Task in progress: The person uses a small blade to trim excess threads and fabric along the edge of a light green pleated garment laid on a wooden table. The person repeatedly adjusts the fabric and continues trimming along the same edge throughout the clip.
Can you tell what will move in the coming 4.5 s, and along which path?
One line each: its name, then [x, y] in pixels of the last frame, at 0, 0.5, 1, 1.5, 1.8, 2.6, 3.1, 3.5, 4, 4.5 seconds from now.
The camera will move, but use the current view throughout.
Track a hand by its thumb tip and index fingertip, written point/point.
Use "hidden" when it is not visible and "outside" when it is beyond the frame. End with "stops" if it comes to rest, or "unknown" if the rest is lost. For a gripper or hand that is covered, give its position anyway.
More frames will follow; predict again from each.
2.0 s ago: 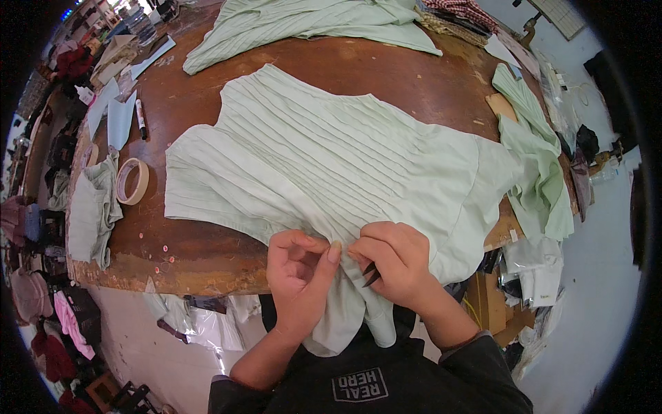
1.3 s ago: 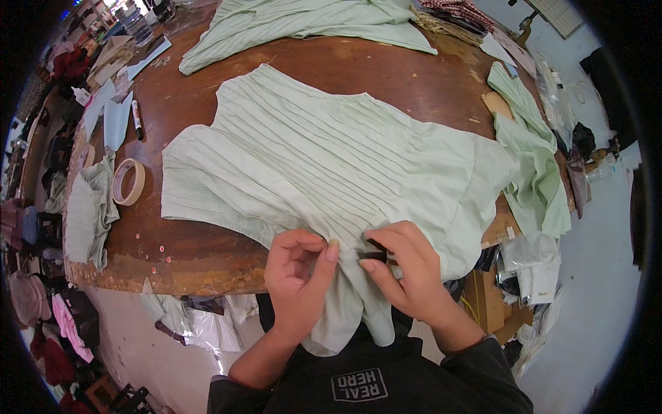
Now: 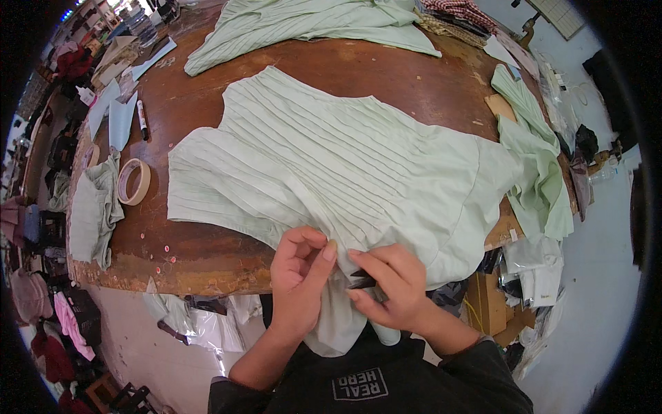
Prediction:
small black thread snips: [368, 280] [391, 286] [372, 267] [406, 248] [380, 244] [367, 249] [387, 253] [389, 257] [380, 243] [372, 249]
left hand: [334, 253]/[318, 234] [333, 243]/[325, 224] [334, 246]/[330, 242] [329, 243]/[322, 242] stops
right hand: [351, 288]/[353, 255] [356, 286]/[365, 248] [360, 256]/[357, 244] [377, 248]/[386, 226] [369, 252]/[375, 228] [363, 256]/[364, 240] [364, 259]/[371, 231] [367, 254]/[367, 245] [371, 256]/[374, 231] [365, 260]/[365, 243]

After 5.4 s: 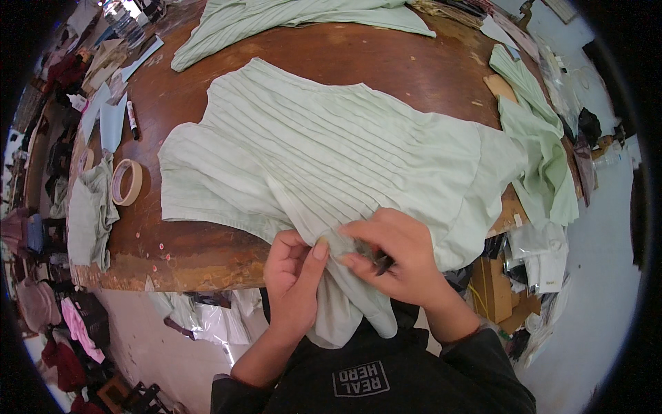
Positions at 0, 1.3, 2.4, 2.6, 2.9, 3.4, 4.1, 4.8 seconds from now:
small black thread snips: [383, 262] [385, 238] [370, 244] [371, 244] [395, 244] [358, 307] [382, 264] [382, 257]
left hand: [321, 245]/[315, 234] [338, 242]/[340, 223] [339, 246]/[347, 223] [339, 243]/[348, 222] [332, 246]/[338, 225] [339, 250]/[338, 243] [331, 237]/[328, 217] [334, 238]/[329, 215]
right hand: [354, 260]/[349, 233] [375, 253]/[378, 227] [371, 253]/[371, 237] [371, 254]/[370, 237] [366, 265]/[371, 225] [357, 285]/[349, 273] [367, 260]/[357, 234] [362, 248]/[362, 230]

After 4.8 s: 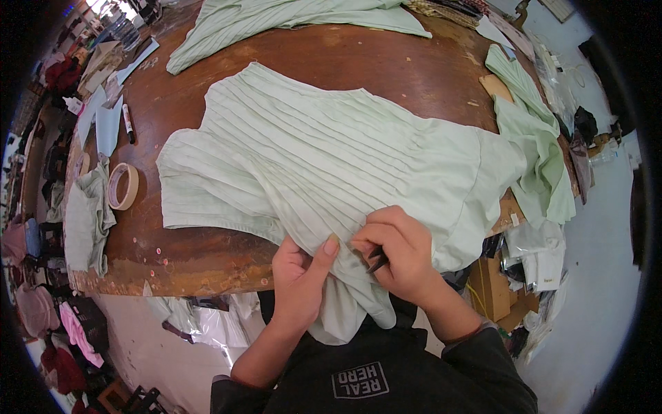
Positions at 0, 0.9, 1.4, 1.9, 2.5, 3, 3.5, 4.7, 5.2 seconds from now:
small black thread snips: [380, 259] [373, 255] [372, 255] [375, 255] [369, 257] [389, 258] [390, 261] [375, 249] [398, 241]
left hand: [331, 241]/[325, 218] [326, 248]/[318, 220] [325, 248]/[318, 221] [329, 250]/[323, 223] [331, 251]/[322, 222] [330, 247]/[324, 221] [340, 242]/[330, 218] stops
right hand: [359, 251]/[359, 232] [368, 266]/[372, 241] [368, 266]/[370, 244] [371, 266]/[372, 243] [367, 267]/[367, 248] [365, 268]/[370, 248] [371, 250]/[371, 235] [393, 263]/[382, 238] [387, 255]/[389, 225]

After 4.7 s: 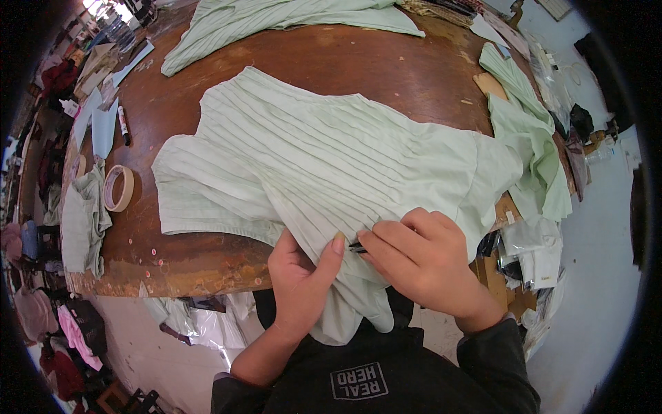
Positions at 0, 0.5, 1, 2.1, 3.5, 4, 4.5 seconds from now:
small black thread snips: [368, 247] [391, 239] [401, 264] [386, 278] [379, 246] [369, 247] [370, 249]
left hand: [340, 240]/[327, 215] [337, 240]/[325, 215] [326, 243]/[321, 218] [331, 239]/[330, 226] unknown
right hand: [387, 261]/[375, 237] [380, 254]/[382, 223] [374, 255]/[378, 238] [362, 260]/[367, 248] [374, 256]/[377, 227] [365, 256]/[368, 234] [367, 257]/[367, 236]

